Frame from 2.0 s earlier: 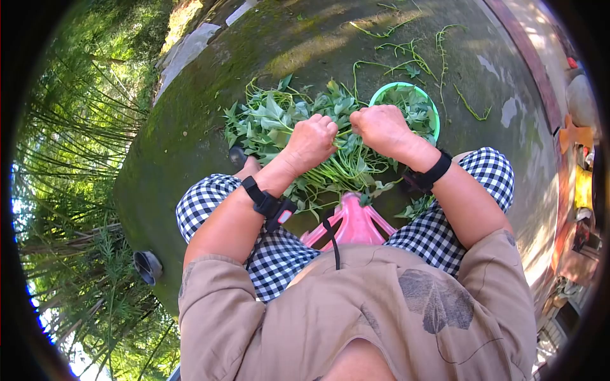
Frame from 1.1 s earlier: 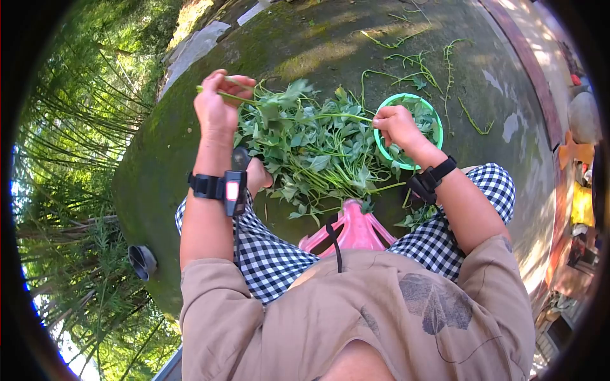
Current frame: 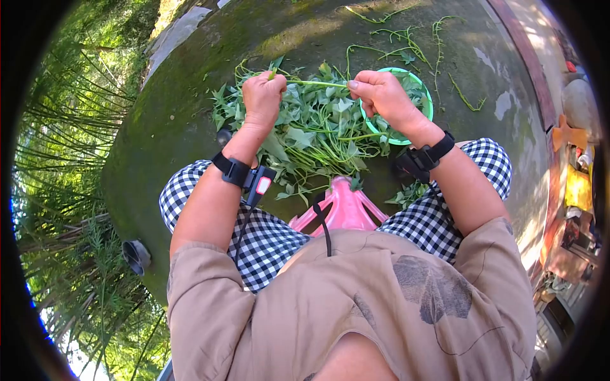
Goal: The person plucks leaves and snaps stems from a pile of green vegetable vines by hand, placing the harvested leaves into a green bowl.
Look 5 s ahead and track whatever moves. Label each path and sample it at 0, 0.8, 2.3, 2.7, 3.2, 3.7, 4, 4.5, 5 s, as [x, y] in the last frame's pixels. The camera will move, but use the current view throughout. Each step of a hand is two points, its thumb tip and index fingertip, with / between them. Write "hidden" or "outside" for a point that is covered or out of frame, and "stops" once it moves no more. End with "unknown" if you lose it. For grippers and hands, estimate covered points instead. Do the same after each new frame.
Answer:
long green vine stem: [319, 84] [352, 46] [330, 93] [541, 124] hidden hidden hidden hidden hidden
small bunch of green leaf stalks: [273, 75] [349, 127] [280, 92] [278, 93] [320, 133] [300, 110] [309, 109] [317, 104] [320, 105]
green leaf with short stalk: hidden hidden hidden hidden [407, 139] [410, 119] [388, 114] hidden hidden
left hand: [279, 81]/[281, 89] [359, 133]/[358, 122] [285, 65]/[300, 66] [272, 60]/[297, 58] [327, 93]/[357, 112] [294, 77]/[319, 74] [301, 75]/[321, 74] [308, 74]/[333, 79] [309, 72]/[335, 77]
right hand: [348, 84]/[354, 97] [374, 53]/[371, 67] [344, 105]/[342, 110] [555, 144]/[547, 140] [459, 194]/[460, 173] [394, 90]/[393, 90] [371, 87]/[372, 80] [330, 118]/[325, 108] [333, 118]/[321, 100]

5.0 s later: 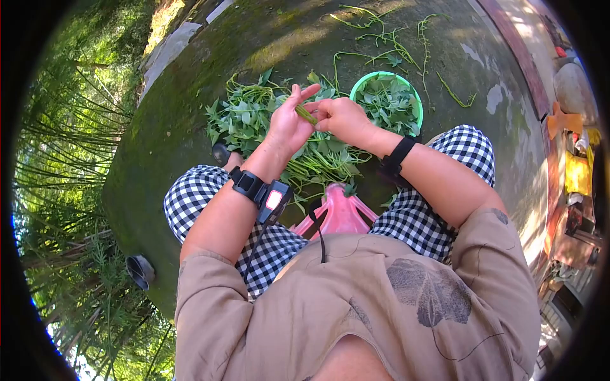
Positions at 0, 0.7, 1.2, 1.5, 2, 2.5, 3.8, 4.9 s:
small bunch of green leaf stalks: [307, 115] [297, 100] [325, 118] [295, 100] [300, 105] [323, 114] [308, 123] [286, 80]
left hand: [294, 85]/[319, 88] [301, 97]/[298, 93] [328, 120]/[326, 118] [309, 99]/[311, 101] [312, 108]/[319, 104] [336, 121]/[332, 127] [310, 97]/[313, 97] [277, 63]/[301, 66]
right hand: [320, 127]/[308, 111] [350, 114]/[350, 111] [339, 118]/[340, 113] [340, 122]/[338, 118] [351, 118]/[350, 114] [341, 124]/[341, 119] [337, 110]/[340, 111] [306, 99]/[306, 98]

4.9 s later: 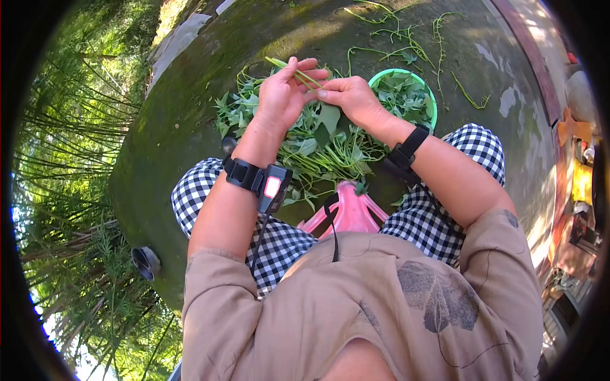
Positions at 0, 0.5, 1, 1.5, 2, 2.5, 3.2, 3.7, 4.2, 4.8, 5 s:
small bunch of green leaf stalks: [300, 76] [251, 69] [337, 100] [317, 92] [257, 81] [334, 103] [315, 120] [324, 103] [225, 69] [285, 92] [292, 92]
left hand: [291, 58]/[315, 62] [256, 77]/[252, 65] [350, 114]/[349, 113] [333, 85]/[336, 88] [270, 72]/[268, 60] [350, 116]/[349, 116] [320, 109]/[320, 111] [327, 93]/[328, 92] [231, 70]/[221, 66] [282, 65]/[309, 70] [283, 58]/[315, 62]
right hand: [320, 97]/[320, 95] [352, 96]/[354, 93] [358, 108]/[356, 104] [348, 113]/[352, 108] [379, 115]/[381, 110] [358, 123]/[359, 116] [403, 83]/[405, 76] [351, 125]/[354, 123] [410, 88]/[409, 86] [445, 355]/[459, 364] [389, 107]/[398, 94]

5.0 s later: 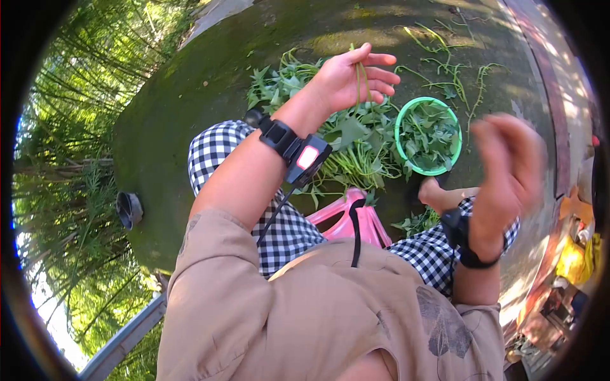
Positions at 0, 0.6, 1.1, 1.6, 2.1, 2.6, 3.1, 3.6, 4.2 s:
small bunch of green leaf stalks: [361, 81] [389, 93] [398, 124] [385, 101] [346, 61] [388, 105] [399, 109] [389, 117] [447, 127]
green leaf with thin stalk: hidden hidden hidden hidden hidden hidden [407, 147] [483, 136] [486, 161]
left hand: [365, 47]/[395, 63] [399, 72]/[416, 91] [395, 124]/[393, 117] [403, 113]/[399, 115] [354, 49]/[358, 51] [399, 117]/[398, 120] [401, 126]/[397, 129] [391, 114]/[390, 121] [457, 133]/[455, 132]
right hand: [486, 127]/[495, 120] [401, 104]/[402, 106] [411, 124]/[413, 120] [415, 125]/[417, 122] [417, 135]/[420, 132] [411, 129]/[416, 125] [412, 122]/[412, 117] [508, 113]/[507, 112] [508, 120]/[508, 120]

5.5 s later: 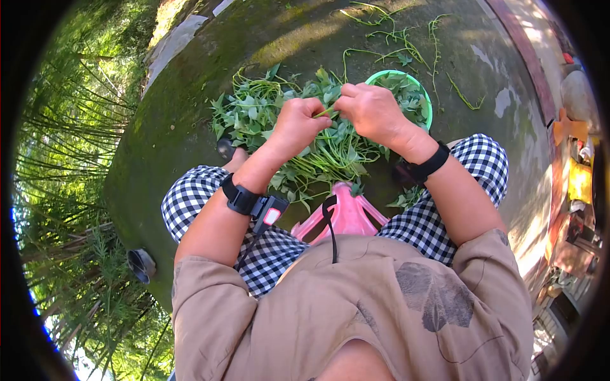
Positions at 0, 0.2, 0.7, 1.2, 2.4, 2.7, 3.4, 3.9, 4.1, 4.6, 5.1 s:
small bunch of green leaf stalks: [326, 112] [330, 113] [335, 111] [327, 111] [319, 103] [329, 109] [251, 76] [272, 89] [288, 84] [319, 118] [338, 119]
pointed green leaf: hidden hidden hidden hidden [343, 137] [345, 140] [370, 101] hidden hidden hidden hidden
left hand: [328, 121]/[321, 120] [334, 121]/[327, 119] [347, 121]/[344, 121] [345, 121]/[343, 120] [340, 113]/[340, 102] [345, 122]/[345, 117] [269, 75]/[267, 68] [260, 63]/[280, 57] [278, 52]/[298, 52] [257, 111]/[255, 110] [328, 131]/[327, 128]
right hand: [342, 112]/[341, 107] [347, 119]/[347, 118] [356, 111]/[353, 111] [404, 80]/[405, 79] [352, 121]/[356, 118] [354, 125]/[357, 123] [391, 88]/[392, 86] [341, 102]/[337, 86] [313, 109]/[312, 107] [354, 118]/[354, 115] [355, 116]/[356, 115]

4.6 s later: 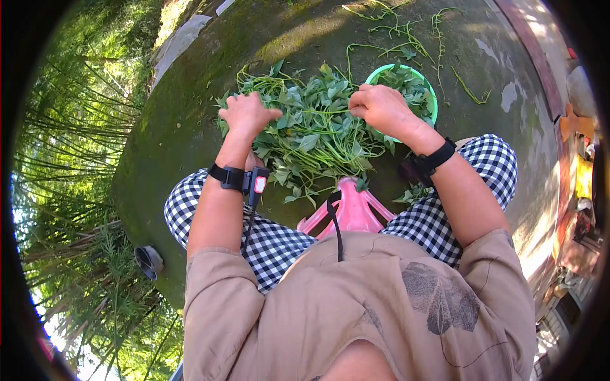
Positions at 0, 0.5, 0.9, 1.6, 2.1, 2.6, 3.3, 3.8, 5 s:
small bunch of green leaf stalks: [319, 111] [339, 113] [329, 105] [340, 126] [333, 124] [280, 94] [339, 116] [299, 121] [340, 118]
small green leaf: hidden hidden hidden hidden hidden hidden [344, 135] [360, 103] hidden
left hand: [258, 107]/[257, 106] [329, 125]/[328, 121] [322, 96]/[322, 100] [336, 130]/[335, 135] [328, 118]/[330, 121] [273, 77]/[281, 73] [339, 115]/[339, 117] [301, 119]/[300, 119] [338, 126]/[336, 124]
right hand: [355, 111]/[356, 108] [356, 109]/[358, 108] [343, 115]/[345, 114] [353, 126]/[350, 124] [342, 131]/[340, 129] [357, 118]/[359, 115] [346, 119]/[346, 116] [380, 69]/[379, 70] [347, 119]/[348, 116]

